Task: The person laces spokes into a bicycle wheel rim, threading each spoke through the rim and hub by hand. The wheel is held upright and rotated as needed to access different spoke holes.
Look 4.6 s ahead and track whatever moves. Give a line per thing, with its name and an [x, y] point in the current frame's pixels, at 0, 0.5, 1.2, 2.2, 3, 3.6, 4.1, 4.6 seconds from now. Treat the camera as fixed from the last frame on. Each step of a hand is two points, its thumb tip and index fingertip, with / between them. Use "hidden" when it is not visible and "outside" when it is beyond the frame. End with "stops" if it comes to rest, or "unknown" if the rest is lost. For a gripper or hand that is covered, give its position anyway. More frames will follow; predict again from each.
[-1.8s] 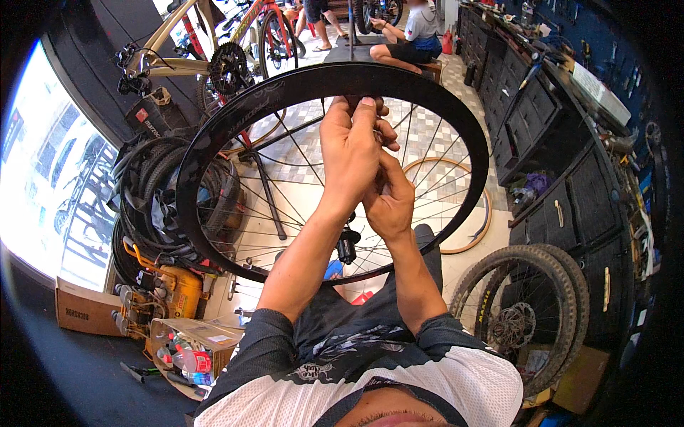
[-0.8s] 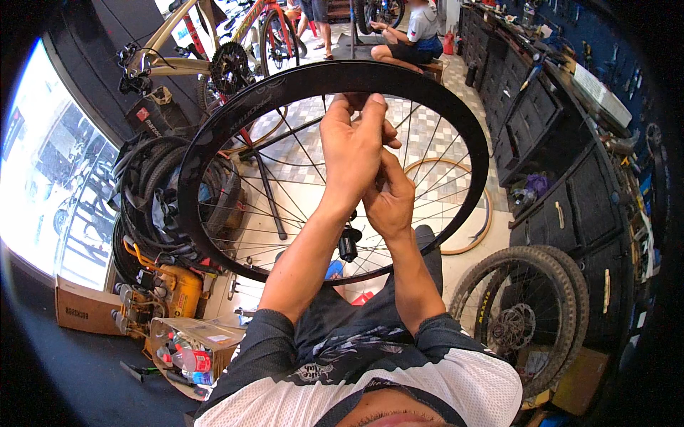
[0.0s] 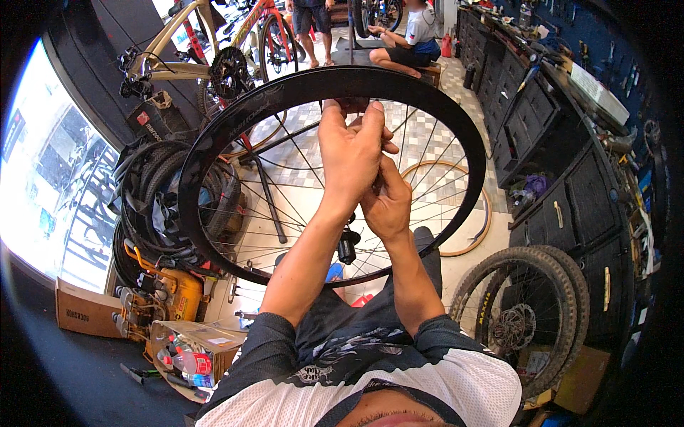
left hand: [368, 100]/[375, 105] [370, 101]/[374, 107] [371, 101]/[376, 108] [369, 100]/[371, 101] [373, 102]/[369, 102] [384, 103]/[362, 91] [355, 215]/[342, 206] [333, 224]/[323, 218]
right hand: [351, 179]/[364, 151] [351, 178]/[365, 147] [350, 176]/[364, 145] [349, 176]/[364, 143] [349, 181]/[364, 148] [347, 175]/[361, 144] [352, 171]/[362, 132] [353, 181]/[353, 155]

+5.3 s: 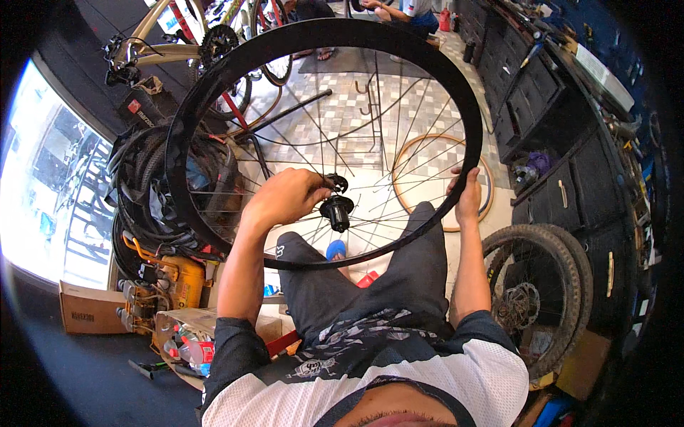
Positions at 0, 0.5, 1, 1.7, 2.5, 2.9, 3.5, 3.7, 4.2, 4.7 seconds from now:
left hand: [327, 193]/[326, 185] [326, 202]/[334, 193] [337, 190]/[338, 197] [339, 192]/[331, 199] [345, 189]/[336, 197] [339, 191]/[332, 198] stops
right hand: [479, 168]/[455, 171] [475, 89]/[461, 103] [460, 99]/[471, 83] [310, 125]/[305, 120] [327, 141]/[335, 135] [320, 149]/[326, 144] [321, 160]/[333, 150] [320, 157]/[331, 151] [328, 153]/[317, 148] [323, 161]/[329, 150]

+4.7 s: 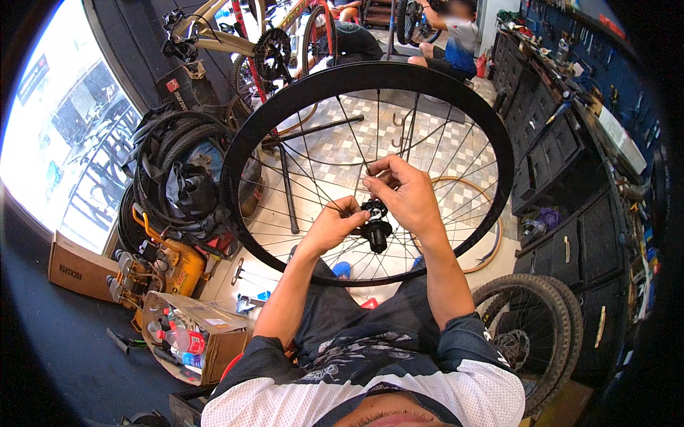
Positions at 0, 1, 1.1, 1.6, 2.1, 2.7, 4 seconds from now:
right hand: [366, 182]/[372, 173] [416, 176]/[403, 166] [421, 160]/[416, 146] [405, 153]/[405, 149] [406, 160]/[401, 156] [398, 167]/[407, 165] [404, 173]/[400, 167]

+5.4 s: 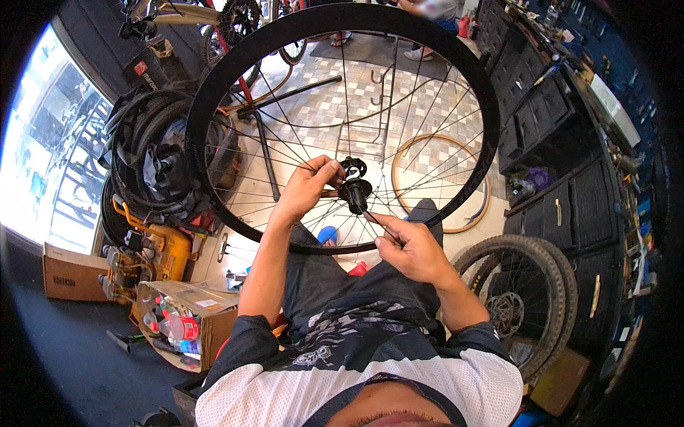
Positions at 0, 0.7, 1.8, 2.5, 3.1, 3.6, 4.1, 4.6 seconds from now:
left hand: [336, 161]/[342, 174] [339, 169]/[348, 174] [340, 166]/[346, 161] [338, 168]/[345, 161] stops
right hand: [380, 242]/[369, 214] [348, 217]/[352, 201] [404, 154]/[395, 144] [386, 147]/[374, 141] [378, 146]/[370, 142] [370, 161]/[358, 155] [372, 202]/[357, 189] [368, 273]/[352, 270]

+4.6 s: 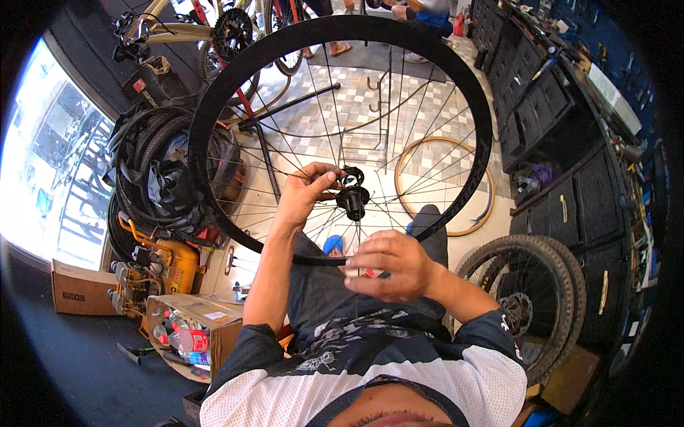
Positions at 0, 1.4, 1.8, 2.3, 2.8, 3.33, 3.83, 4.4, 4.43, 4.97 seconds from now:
black spoked bicycle wheel: [342, 143] [340, 146] [342, 147] [340, 147] [340, 148] [338, 146] [336, 148] [335, 155] [335, 156] [335, 150]
thin metal tweezers: hidden [338, 78] [341, 81] [361, 103] [342, 126] [341, 163] [335, 160] [327, 156] stops
left hand: [333, 173]/[338, 172] [338, 176]/[342, 172] [339, 177]/[344, 173] [339, 180]/[344, 174] [340, 185]/[344, 179] [337, 183]/[343, 174] [315, 204]/[319, 193] [270, 84]/[289, 67] [270, 81]/[289, 65] [278, 73]/[294, 68]
right hand: [368, 285]/[351, 283] [331, 90]/[328, 63] [338, 95]/[332, 69] [377, 92]/[327, 98] [346, 100]/[330, 84] [325, 133]/[323, 124] [331, 137]/[328, 135] [329, 141]/[331, 126] [328, 142]/[330, 124] [325, 136]/[320, 105]

